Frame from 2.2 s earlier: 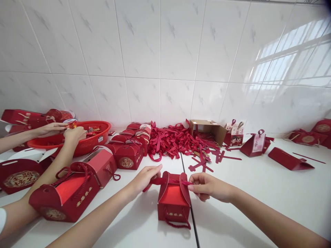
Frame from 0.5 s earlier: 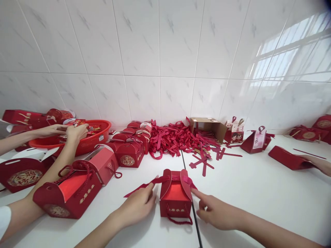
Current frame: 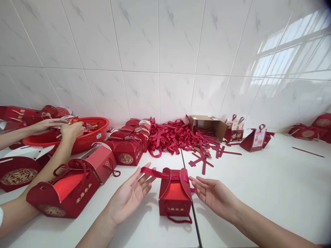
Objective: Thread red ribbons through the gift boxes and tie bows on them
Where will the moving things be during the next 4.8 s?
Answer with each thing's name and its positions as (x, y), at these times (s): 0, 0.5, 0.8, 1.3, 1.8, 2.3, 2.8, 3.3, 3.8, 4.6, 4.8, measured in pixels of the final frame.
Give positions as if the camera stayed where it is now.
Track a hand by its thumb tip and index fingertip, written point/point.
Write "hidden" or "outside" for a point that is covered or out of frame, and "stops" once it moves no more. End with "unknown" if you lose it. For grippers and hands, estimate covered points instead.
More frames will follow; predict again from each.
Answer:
red gift box with gold lettering and cord handles: (175, 196) (175, 196) (175, 196) (175, 196) (180, 196) (181, 200) (178, 205) stops
red satin ribbon: (174, 176) (175, 177) (174, 175) (175, 177) (178, 175) (180, 179) (179, 182) (181, 183) (181, 155) (178, 161) (179, 153)
left hand: (143, 169)/(148, 163) (157, 182)/(156, 171) (138, 171)/(145, 164) (145, 154)/(150, 150) (142, 152)/(147, 155) (156, 132)/(159, 128) (172, 122)/(181, 124) (183, 131)/(186, 150) (185, 155)/(184, 166) (178, 152)/(185, 163) (182, 165)/(186, 158)
right hand: (198, 181)/(198, 178) (190, 192)/(189, 196) (203, 171)/(205, 172) (207, 159)/(210, 163) (208, 148)/(211, 145) (216, 133)/(211, 132) (203, 129)/(196, 129) (199, 129)/(194, 132) (190, 142)/(191, 156) (194, 158)/(183, 156) (196, 155)/(185, 147)

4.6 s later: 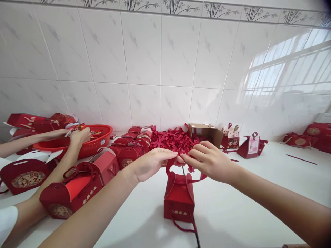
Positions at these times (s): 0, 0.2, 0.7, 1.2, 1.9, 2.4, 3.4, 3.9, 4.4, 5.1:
red gift box with gold lettering and cord handles: (179, 199) (179, 199) (183, 197) (183, 196) (181, 196) (185, 199) (186, 197) (184, 193) (184, 194) (254, 162)
red satin ribbon: (178, 161) (179, 155) (183, 183) (184, 184) (182, 182) (183, 176) (185, 181) (181, 181) (183, 182) (255, 153)
left hand: (178, 153)/(184, 163) (182, 164)/(185, 159) (131, 192)/(128, 199) (178, 184)/(171, 182) (169, 194)/(165, 199) (176, 181)/(184, 182) (183, 186)/(185, 189) (174, 180)/(174, 184) (170, 179)/(166, 187) (169, 186)/(165, 165)
right hand: (191, 159)/(183, 158) (193, 157)/(184, 150) (227, 187)/(225, 186) (189, 183)/(187, 172) (200, 178)/(204, 188) (182, 179)/(181, 185) (189, 190)/(189, 191) (195, 183)/(197, 183) (203, 190)/(205, 190) unknown

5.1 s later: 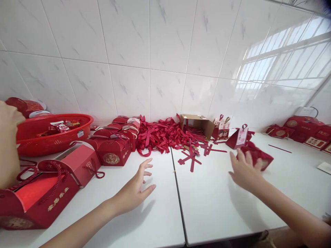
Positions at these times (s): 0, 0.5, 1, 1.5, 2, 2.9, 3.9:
red gift box with gold lettering and cord handles: (244, 156) (281, 137) stops
red satin ribbon: (247, 147) (281, 132) stops
red paper strip with flower-shaped end: (185, 160) (184, 161) (180, 167) (180, 168) (180, 167) (178, 167) (175, 167)
left hand: (155, 183)/(153, 161) (147, 184)/(153, 170) (148, 184)/(154, 172) (148, 184)/(154, 173) (149, 184)/(153, 173) (148, 184)/(153, 173) (147, 184)/(155, 177)

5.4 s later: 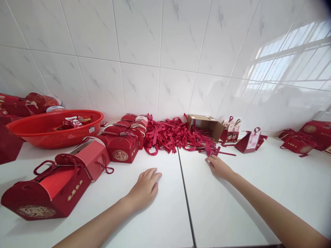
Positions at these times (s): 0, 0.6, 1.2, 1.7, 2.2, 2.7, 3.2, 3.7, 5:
red gift box with gold lettering and cord handles: (9, 143) (9, 143) (9, 143) (118, 163) (162, 179) (177, 170) (175, 168) (178, 159) (171, 162)
red satin ribbon: hidden hidden (169, 149) (176, 155) (186, 164) (202, 179) (196, 178) stops
red paper strip with flower-shaped end: (215, 153) (228, 157) stops
thin red paper strips: (209, 150) (216, 149) (216, 149) (216, 149) hidden hidden hidden hidden hidden
left hand: (154, 183)/(162, 176) (154, 183)/(162, 177) (154, 185)/(162, 178) (118, 155)/(110, 145) (163, 173)/(162, 160) (178, 148)/(176, 154) (170, 149)/(176, 140) (166, 147)/(175, 138) (166, 157)/(169, 154)
right hand: (211, 162)/(205, 160) (197, 161)/(192, 152) (169, 147)/(170, 147) unknown

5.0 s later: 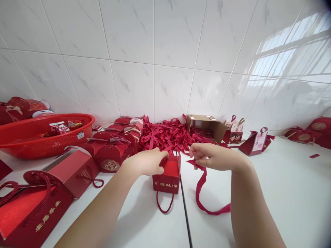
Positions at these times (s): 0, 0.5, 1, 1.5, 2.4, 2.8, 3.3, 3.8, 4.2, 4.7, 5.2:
red satin ribbon: (199, 197) (199, 197) (198, 197) (198, 197) (199, 197) (199, 196) (199, 195) (191, 179) (187, 174) (187, 162) (193, 163)
left hand: (160, 169)/(165, 163) (164, 165)/(165, 164) (167, 164)/(166, 163) (167, 164)/(167, 163) (177, 161)/(179, 162) (179, 161)/(181, 163) (176, 158)/(179, 163) (172, 132)/(177, 131) (171, 146)/(172, 140) (166, 157)/(167, 156) (164, 155)/(164, 158)
right hand: (200, 164)/(194, 160) (193, 160)/(192, 157) (191, 160)/(190, 157) (189, 160)/(188, 156) (193, 161)/(189, 157) (189, 160)/(187, 156) (187, 160)/(186, 157) (180, 151)/(174, 146) (197, 132)/(191, 140) (238, 125)/(229, 123) (238, 135)/(234, 144)

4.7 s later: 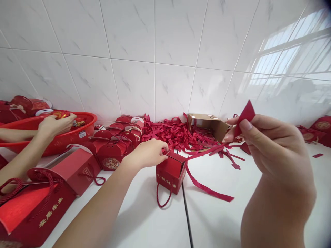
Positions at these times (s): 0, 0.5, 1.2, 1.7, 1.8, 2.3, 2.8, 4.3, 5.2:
red gift box with gold lettering and cord handles: (171, 173) (171, 173) (170, 173) (170, 176) (170, 176) (170, 176) (170, 175) (168, 174) (167, 196)
red satin ribbon: (188, 161) (194, 161) (193, 172) (191, 174) (191, 173) (189, 174) (180, 162) (170, 160) (167, 176)
left hand: (167, 156)/(167, 155) (165, 153)/(165, 157) (165, 157)/(167, 159) (161, 163)/(158, 161) (162, 164)/(159, 161) (164, 154)/(159, 160) (140, 115)/(140, 119) (166, 166)/(159, 156) (159, 183)/(149, 180)
right hand: (240, 123)/(231, 122) (240, 133)/(236, 142) (175, 153)/(181, 159) (172, 159)/(176, 163) (172, 159)/(176, 164) (172, 160)/(176, 165) (176, 149)/(179, 154) (169, 165)/(176, 158) (174, 172)/(186, 173)

